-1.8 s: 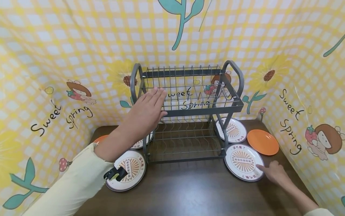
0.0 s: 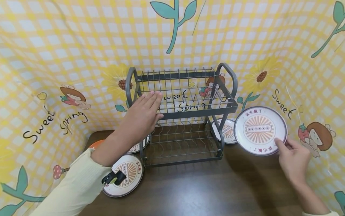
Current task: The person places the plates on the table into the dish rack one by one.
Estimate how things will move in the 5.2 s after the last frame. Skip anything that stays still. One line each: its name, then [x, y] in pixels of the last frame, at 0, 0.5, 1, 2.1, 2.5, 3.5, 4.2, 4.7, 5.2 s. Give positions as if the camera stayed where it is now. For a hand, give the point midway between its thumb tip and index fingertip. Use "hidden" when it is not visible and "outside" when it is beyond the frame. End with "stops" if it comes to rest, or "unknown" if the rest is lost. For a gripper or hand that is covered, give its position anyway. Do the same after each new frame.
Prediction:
white plate with orange sunburst pattern: [260, 131] [272, 103] [281, 79] [269, 42] [245, 48] [223, 68] [221, 71] [224, 71] [224, 71]
right hand: [270, 136] [282, 113] [290, 93] [275, 63] [253, 60] [226, 66] [228, 69] stops

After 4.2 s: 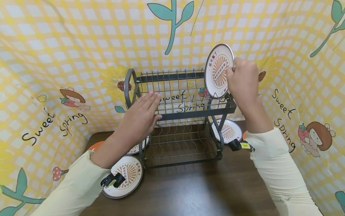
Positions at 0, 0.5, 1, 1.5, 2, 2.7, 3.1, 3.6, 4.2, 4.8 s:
right hand: [226, 69] [229, 69] [228, 68] [227, 67] [225, 72] [226, 66] [233, 75] [249, 95] [248, 116] [240, 119]

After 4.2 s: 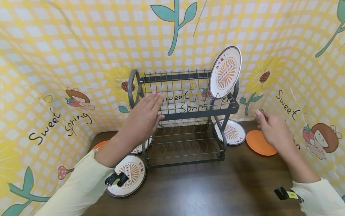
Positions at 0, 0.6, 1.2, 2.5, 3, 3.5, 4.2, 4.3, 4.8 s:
white plate with orange sunburst pattern: [127, 175] [127, 175] [127, 175] [127, 175] [127, 175] [126, 174] [119, 171] [117, 168] [108, 153]
left hand: [159, 106] [159, 106] [158, 106] [95, 176] [98, 185] [104, 183] [93, 176] [90, 174] [78, 157]
right hand: [251, 117] [243, 120] [226, 106] stops

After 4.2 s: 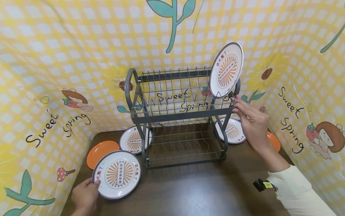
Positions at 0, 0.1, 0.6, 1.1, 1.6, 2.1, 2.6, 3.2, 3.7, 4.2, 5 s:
white plate with orange sunburst pattern: [116, 175] [114, 171] [103, 157] [101, 146] [109, 137] [117, 129] [125, 121] [155, 114] [176, 110] [181, 111] [211, 84]
left hand: [92, 178] [89, 175] [76, 159] [74, 144] [83, 133] [93, 124] [101, 115] [125, 109] [146, 107] [150, 107] [153, 104]
right hand: [227, 106] [226, 106] [226, 107] [226, 107] [225, 108] [226, 108] [227, 107] [231, 98] [202, 103] [199, 112] [226, 96]

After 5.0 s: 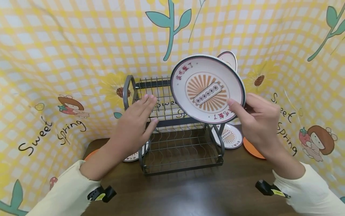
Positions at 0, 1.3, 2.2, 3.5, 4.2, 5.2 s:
white plate with orange sunburst pattern: [208, 89] [215, 64] [208, 76] [209, 77] [211, 79] [211, 79]
left hand: [151, 110] [154, 115] stops
right hand: [222, 101] [222, 75] [214, 79] [215, 81] [216, 81] [216, 77]

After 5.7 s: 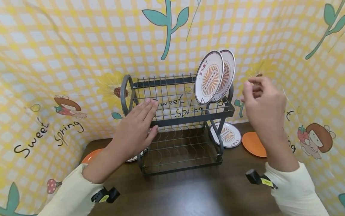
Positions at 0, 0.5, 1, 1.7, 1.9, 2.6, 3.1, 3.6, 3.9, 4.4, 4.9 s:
white plate with orange sunburst pattern: [225, 135] [225, 135] [225, 135] [226, 135] [225, 135] [229, 136] [238, 131] [246, 129] [252, 130] [255, 134] [246, 135]
right hand: [240, 81] [237, 119] [232, 145] [228, 143] [227, 142] [232, 142] [242, 139] [254, 136] [258, 136] [263, 137] [255, 136]

